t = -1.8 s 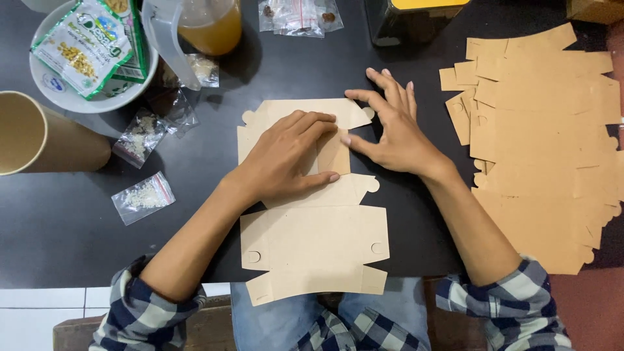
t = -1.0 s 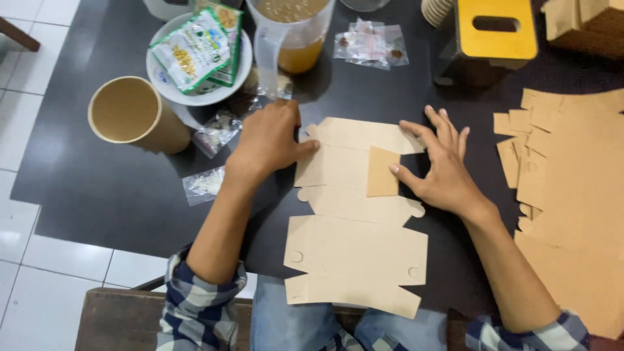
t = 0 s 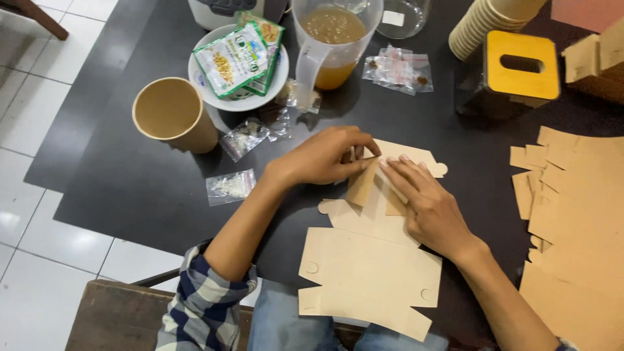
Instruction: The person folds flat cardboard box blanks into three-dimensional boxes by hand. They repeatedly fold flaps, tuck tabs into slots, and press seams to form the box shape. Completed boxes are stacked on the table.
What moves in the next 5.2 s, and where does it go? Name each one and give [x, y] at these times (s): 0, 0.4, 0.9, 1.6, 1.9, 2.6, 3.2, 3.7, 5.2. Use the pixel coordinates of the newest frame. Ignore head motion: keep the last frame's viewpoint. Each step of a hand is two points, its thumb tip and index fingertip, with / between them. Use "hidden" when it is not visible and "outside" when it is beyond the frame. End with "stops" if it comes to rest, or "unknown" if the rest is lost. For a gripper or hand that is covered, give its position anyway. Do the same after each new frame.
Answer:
left hand: [364, 162]/[376, 154] [358, 167]/[366, 145] [351, 195]/[367, 149] [348, 183]/[363, 148] [352, 169]/[362, 148] [345, 202]/[364, 155] [354, 164]/[362, 152] [346, 200]/[363, 154] [352, 192]/[365, 160]
right hand: [414, 193]/[379, 165] [414, 192]/[379, 178] stops

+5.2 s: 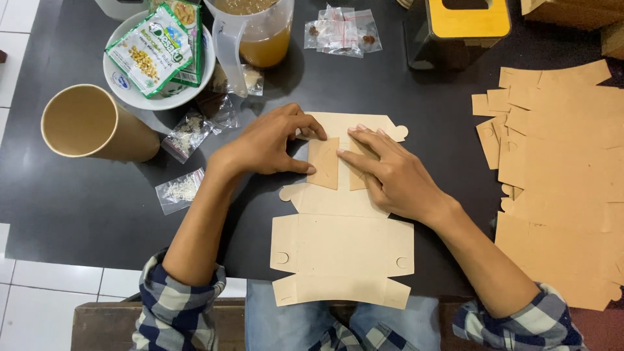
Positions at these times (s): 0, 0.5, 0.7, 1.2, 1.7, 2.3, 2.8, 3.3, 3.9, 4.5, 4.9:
flat brown cardboard box blank: [343, 212] [357, 219] [367, 219] [425, 166] [350, 175] [339, 200] [339, 200] [328, 210] stops
left hand: [310, 173]/[319, 137] [331, 167]/[331, 148] [342, 141]/[337, 97] [334, 130]/[352, 108] [306, 110]/[277, 67] [339, 128]/[332, 94] [346, 168]/[347, 132] [341, 182]/[346, 145] stops
right hand: [370, 166]/[339, 154] [334, 193]/[345, 170] [344, 189]/[357, 184] [437, 146]/[422, 131] [406, 131]/[403, 110] [373, 152]/[368, 148] [370, 161]/[367, 149] [359, 187]/[362, 146] [363, 152]/[368, 136] [357, 192]/[360, 129] [362, 157]/[364, 133]

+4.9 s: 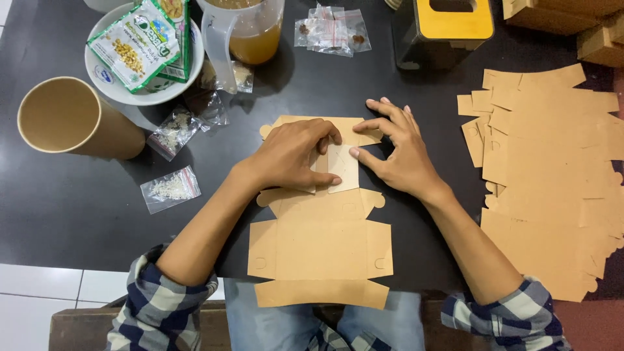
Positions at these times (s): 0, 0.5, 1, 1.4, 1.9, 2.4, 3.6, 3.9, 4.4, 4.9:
flat brown cardboard box blank: [321, 212] [322, 213] [321, 213] [323, 213] [322, 211] [320, 210] [321, 213] [323, 213] [322, 213] [312, 235]
left hand: [332, 183]/[335, 146] [332, 171]/[336, 143] [297, 155]/[305, 126] [285, 155]/[284, 127] [286, 154]/[285, 129] [290, 186]/[287, 130] [286, 190]/[287, 133] [289, 170]/[286, 135] [285, 190]/[293, 142] [292, 198]/[301, 156]
right hand: [352, 155]/[354, 131] [350, 179]/[350, 131] [348, 180]/[348, 131] [350, 152]/[316, 137] [351, 157]/[304, 150] [350, 154]/[304, 148] [350, 155]/[306, 149] [348, 155]/[313, 150] [347, 150]/[320, 145] [316, 193]/[317, 175]

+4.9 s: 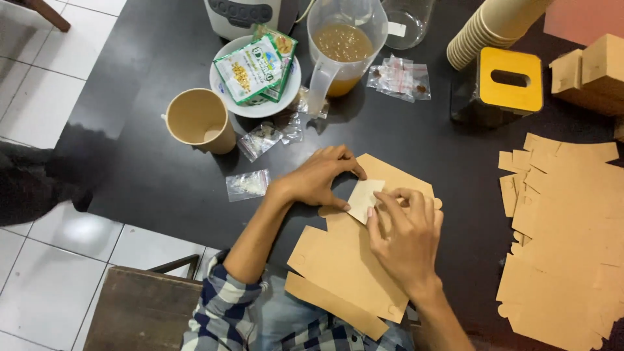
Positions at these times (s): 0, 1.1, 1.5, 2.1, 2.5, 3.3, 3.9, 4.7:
flat brown cardboard box blank: [361, 246] [359, 245] [333, 243] [353, 216] [346, 214] [343, 210] stops
left hand: [346, 211]/[360, 178] [329, 206]/[331, 176] [348, 195]/[354, 195] [404, 249]/[400, 191] [409, 270]/[400, 190] [396, 267]/[401, 203] [396, 267]/[402, 203] [398, 265]/[391, 189]
right hand: [372, 211]/[376, 197] [427, 228]/[428, 221] [425, 261]/[429, 252] [432, 242]/[434, 234] [411, 252]/[411, 232] [399, 227]/[421, 187] [403, 212]/[424, 174] [397, 225]/[421, 173]

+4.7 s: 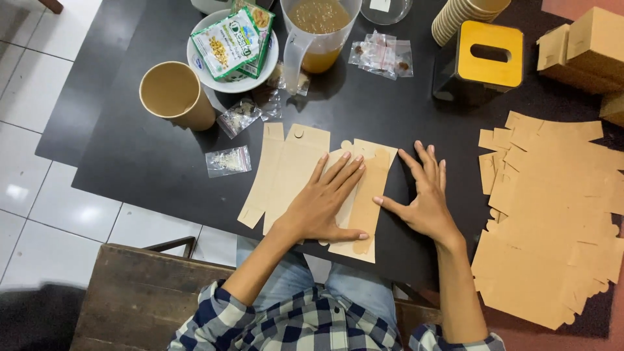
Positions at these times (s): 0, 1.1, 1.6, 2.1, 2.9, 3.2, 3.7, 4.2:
left hand: [370, 240]/[366, 167] [370, 239]/[367, 166] [370, 239]/[366, 166] [372, 236]/[363, 166] [372, 238]/[367, 167] [370, 239]/[367, 167] [371, 237]/[363, 168] [367, 219]/[360, 161]
right hand: [372, 203]/[397, 152] [367, 234]/[395, 172] [368, 207]/[399, 159] [376, 178]/[403, 145] [361, 233]/[394, 176] [367, 213]/[395, 172] [381, 172]/[405, 147] [346, 206]/[399, 168]

